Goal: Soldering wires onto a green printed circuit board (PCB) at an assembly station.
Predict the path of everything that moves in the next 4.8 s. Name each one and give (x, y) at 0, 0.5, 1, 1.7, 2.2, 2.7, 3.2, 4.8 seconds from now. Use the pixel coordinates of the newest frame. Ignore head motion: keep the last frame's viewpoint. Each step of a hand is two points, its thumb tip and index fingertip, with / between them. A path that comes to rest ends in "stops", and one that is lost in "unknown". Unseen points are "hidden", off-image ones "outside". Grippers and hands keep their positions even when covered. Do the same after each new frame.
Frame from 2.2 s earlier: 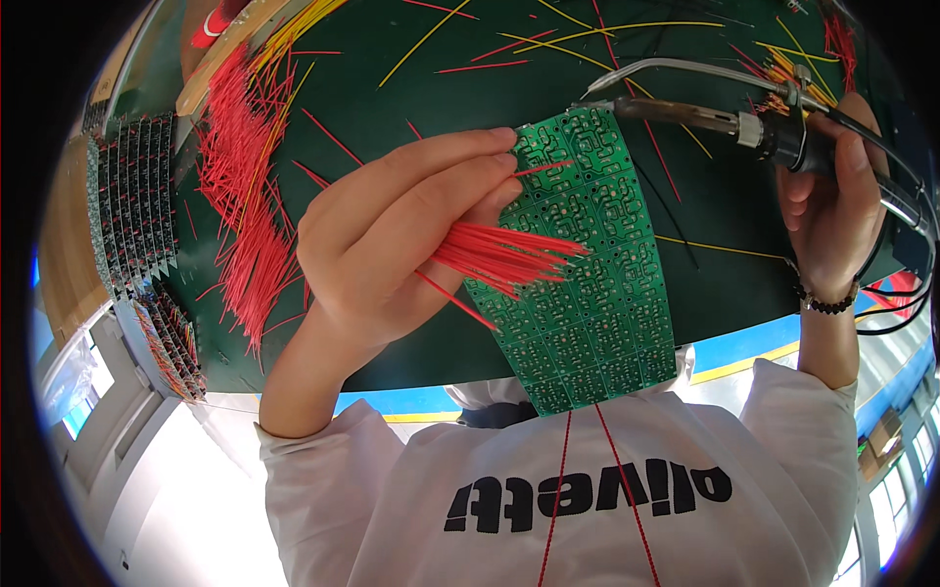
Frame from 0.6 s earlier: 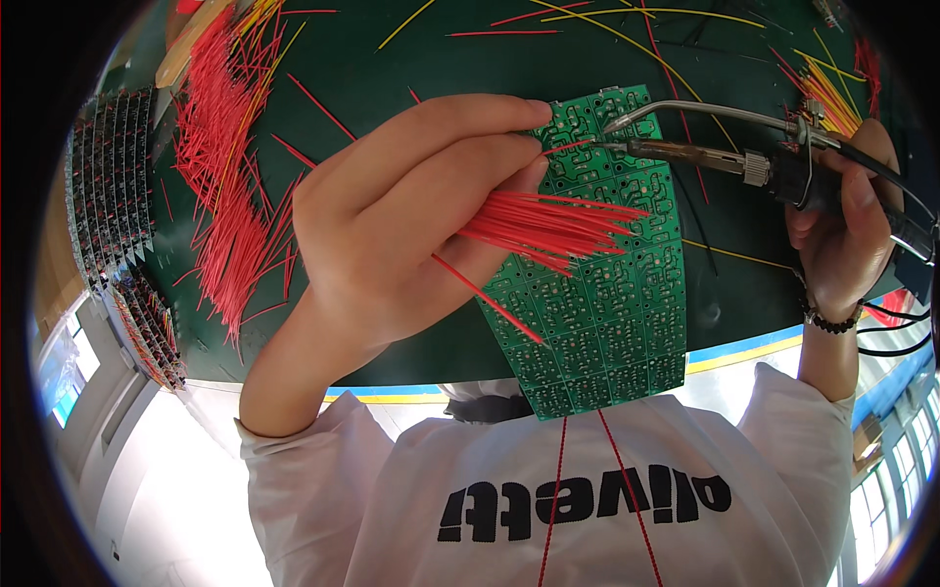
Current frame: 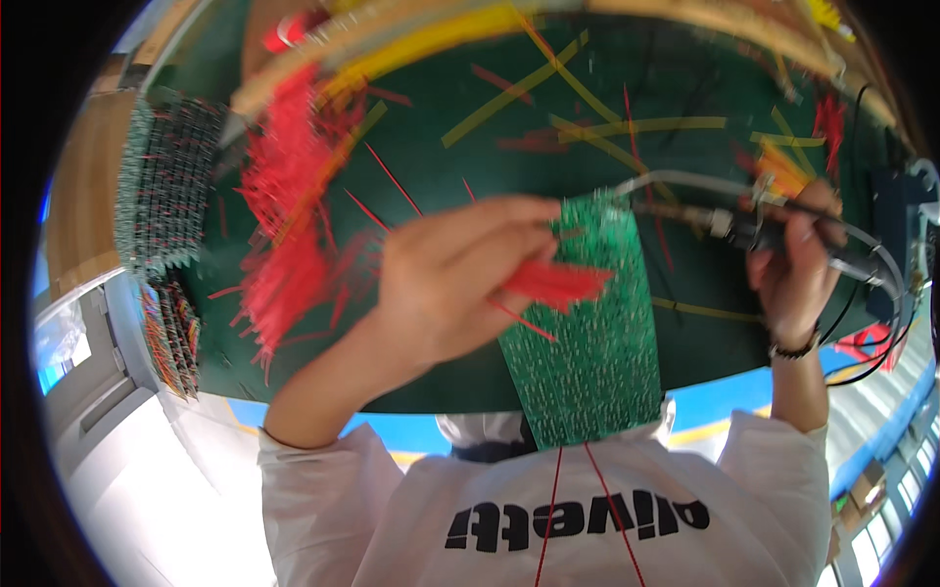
soldering iron with solder feed tube: (752, 232) (775, 204) (786, 190) (788, 203) (761, 221) (773, 221) (770, 210) (775, 219)
bundle of red wires: (536, 282) (512, 221) (317, 187) (236, 172) (385, 279) (464, 290) (501, 310) (550, 277)
left hand: (538, 255)/(532, 239) (516, 227)/(522, 198) (345, 159)/(374, 169) (270, 173)/(289, 174) (432, 232)/(421, 225) (516, 266)/(517, 254) (536, 257)/(540, 247) (569, 231)/(570, 225)
right hand: (801, 212)/(778, 208) (778, 186)/(776, 200) (785, 163)/(784, 181) (793, 185)/(790, 196) (775, 218)/(780, 217) (795, 215)/(794, 220) (806, 197)/(797, 213) (821, 208)/(797, 195)

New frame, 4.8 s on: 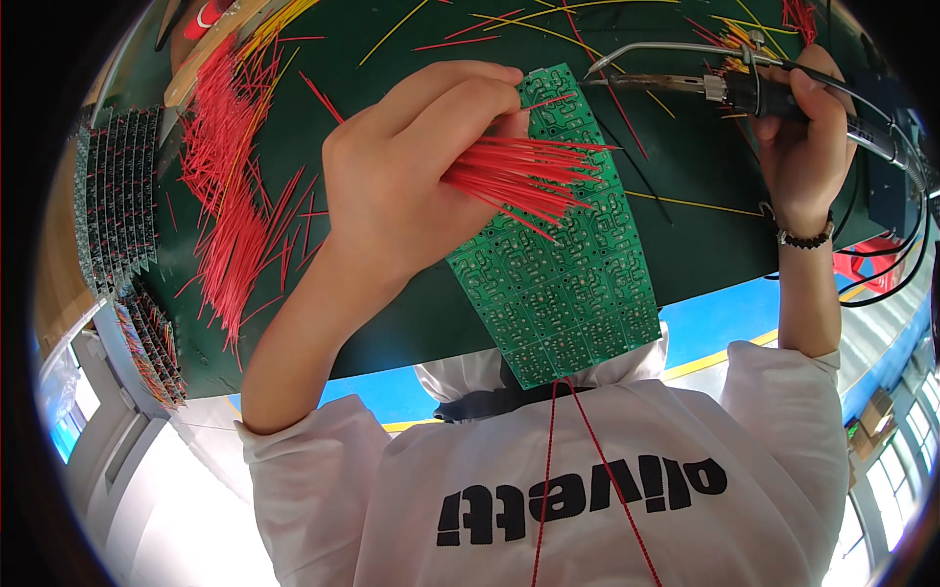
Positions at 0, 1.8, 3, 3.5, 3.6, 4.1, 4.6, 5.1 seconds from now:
green circuit board panel: (557, 239) (557, 239) (557, 239) (557, 239) (557, 239) (557, 239) (533, 263) (476, 251)
soldering iron with solder feed tube: (759, 95) (758, 100) (770, 94) (758, 99) (758, 100) (778, 88) (790, 99) (783, 73)
bundle of red wires: (496, 172) (502, 168) (502, 166) (502, 168) (502, 169) (508, 158) (446, 119) (245, 57)
left hand: (512, 117)/(507, 104) (509, 120)/(506, 103) (508, 119)/(505, 101) (508, 119)/(507, 105) (505, 123)/(504, 109) (504, 111)/(510, 97) (410, 102)/(408, 70) (238, 84)/(209, 55)
right hand: (809, 81)/(779, 69) (809, 86)/(789, 68) (821, 81)/(792, 72) (798, 70)/(780, 71) (796, 74)/(777, 71) (829, 81)/(802, 74) (807, 71)/(804, 90) (806, 49)/(803, 75)

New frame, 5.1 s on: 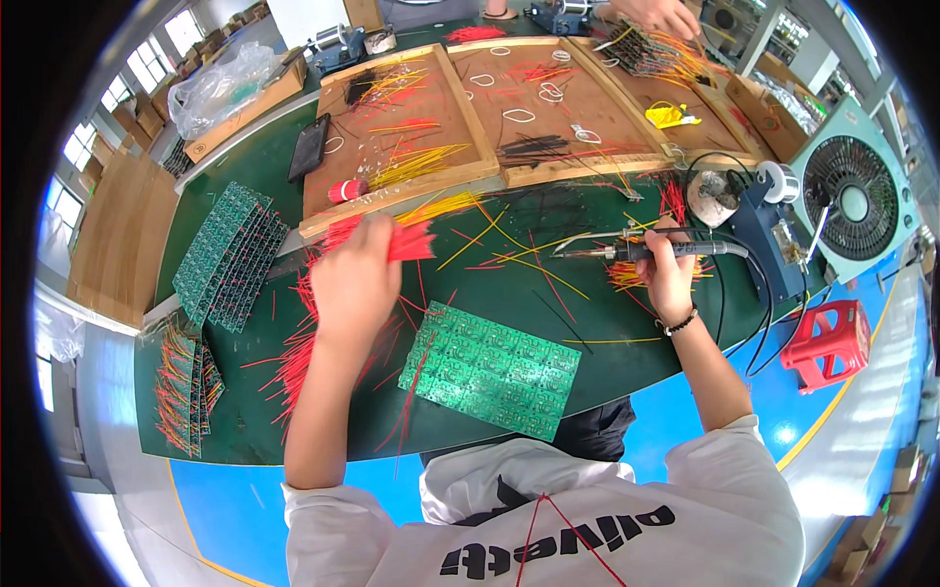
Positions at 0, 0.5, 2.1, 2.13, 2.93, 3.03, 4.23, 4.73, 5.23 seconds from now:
green circuit board panel: (489, 370) (491, 368) (517, 326) stops
soldering iron with solder feed tube: (642, 251) (639, 252) (639, 250) (638, 250) (587, 249) (586, 259) (574, 276) stops
bundle of red wires: (398, 242) (513, 414) (447, 378) (448, 379) (453, 364) (457, 365) (444, 364) stops
left hand: (388, 254)/(384, 230) (512, 412)/(516, 357) (466, 347)/(464, 338) (467, 348)/(462, 339) (454, 334)/(449, 330) (451, 331)/(445, 332) (448, 332)/(442, 335) stops
right hand: (650, 229)/(654, 245) (646, 231)/(653, 247) (657, 229)/(658, 242) (655, 231)/(656, 243) (605, 217)/(589, 229) (596, 231)/(589, 247) (580, 251)/(587, 263) stops

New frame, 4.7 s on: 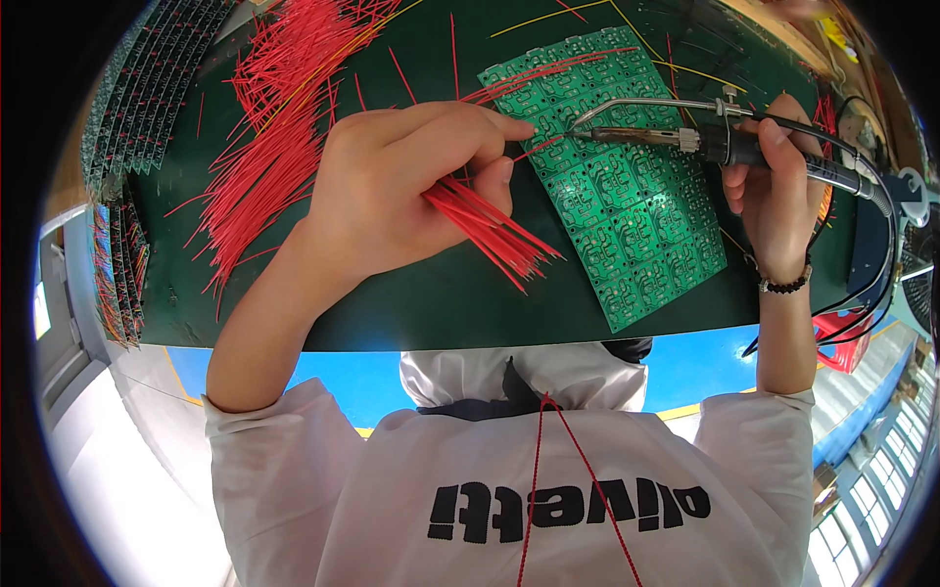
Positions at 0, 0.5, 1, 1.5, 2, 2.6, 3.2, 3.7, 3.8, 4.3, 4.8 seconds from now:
green circuit board panel: (614, 170) (614, 170) (614, 170) (614, 170) (614, 170) (600, 179) stops
soldering iron with solder feed tube: (731, 145) (729, 145) (725, 145) (745, 139) (764, 133) (764, 139) (757, 132) (757, 134) (761, 132) (747, 132) (760, 124)
bundle of red wires: (473, 216) (474, 216) (471, 216) (475, 214) (264, 193) (567, 283) (450, 237) (368, 183) (347, 189) (331, 105) (248, 100)
left hand: (491, 157)/(476, 164) (489, 159)/(477, 165) (485, 160)/(473, 166) (488, 155)/(476, 164) (344, 76)/(386, 75) (565, 273)/(606, 225) (531, 187)/(509, 193) (478, 101)/(475, 161) (471, 122)/(464, 167) (421, 76)/(435, 51) (344, 38)/(398, 29)
right hand: (764, 115)/(759, 140) (760, 116)/(754, 139) (758, 117)/(753, 138) (782, 113)/(761, 130) (803, 117)/(780, 129) (808, 123)/(789, 134) (799, 118)/(777, 110) (793, 119)/(788, 137) (794, 117)/(789, 135) (790, 109)/(784, 131) (802, 109)/(789, 128)

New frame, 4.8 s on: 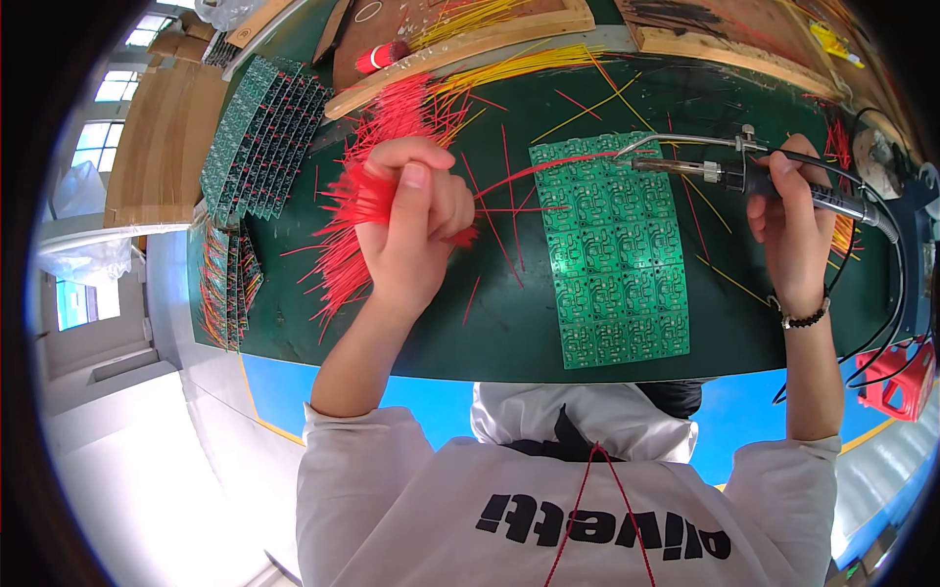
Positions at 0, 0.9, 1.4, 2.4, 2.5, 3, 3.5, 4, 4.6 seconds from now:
soldering iron with solder feed tube: (745, 178) (751, 183) (750, 183) (739, 186) (740, 180) (745, 177) (779, 164) (742, 185) (738, 191)
bundle of red wires: (370, 198) (311, 313) (343, 243) (359, 322) (366, 291) (422, 194) (539, 242) stops
left hand: (425, 163)/(457, 158) (248, 283)/(301, 326) (365, 204)/(380, 256) (400, 266)/(410, 296) (408, 254)/(413, 272) (499, 184)/(490, 171) (566, 197)/(571, 181) (559, 207)/(560, 199) (551, 212)/(551, 206)
right hand: (776, 150)/(773, 172) (788, 155)/(776, 169) (785, 157)/(771, 168) (768, 158)/(768, 177) (769, 155)/(770, 176) (773, 155)/(777, 175) (811, 148)/(804, 161) (773, 161)/(764, 176) (768, 165)/(762, 170)

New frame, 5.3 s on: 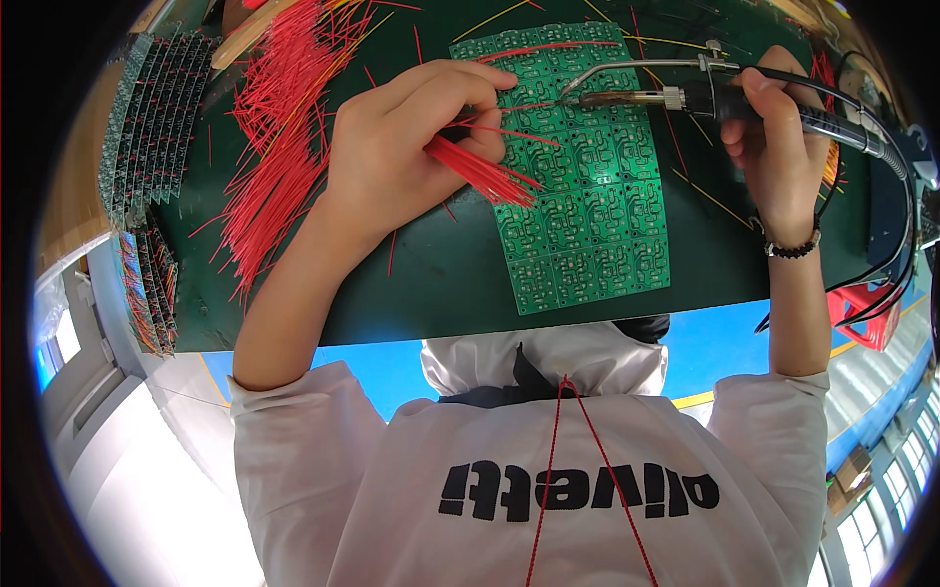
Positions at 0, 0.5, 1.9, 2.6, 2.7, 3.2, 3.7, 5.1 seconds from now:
soldering iron with solder feed tube: (717, 101) (720, 98) (756, 73) (744, 97) (743, 98) (741, 100) (740, 99) (765, 95)
bundle of red wires: (466, 164) hidden (413, 137) (484, 151) (484, 150) (489, 151) (490, 152) (243, 57)
right hand: (754, 75)/(746, 86) (757, 74)/(748, 81) (788, 57)/(777, 70) (778, 75)/(775, 93) unknown

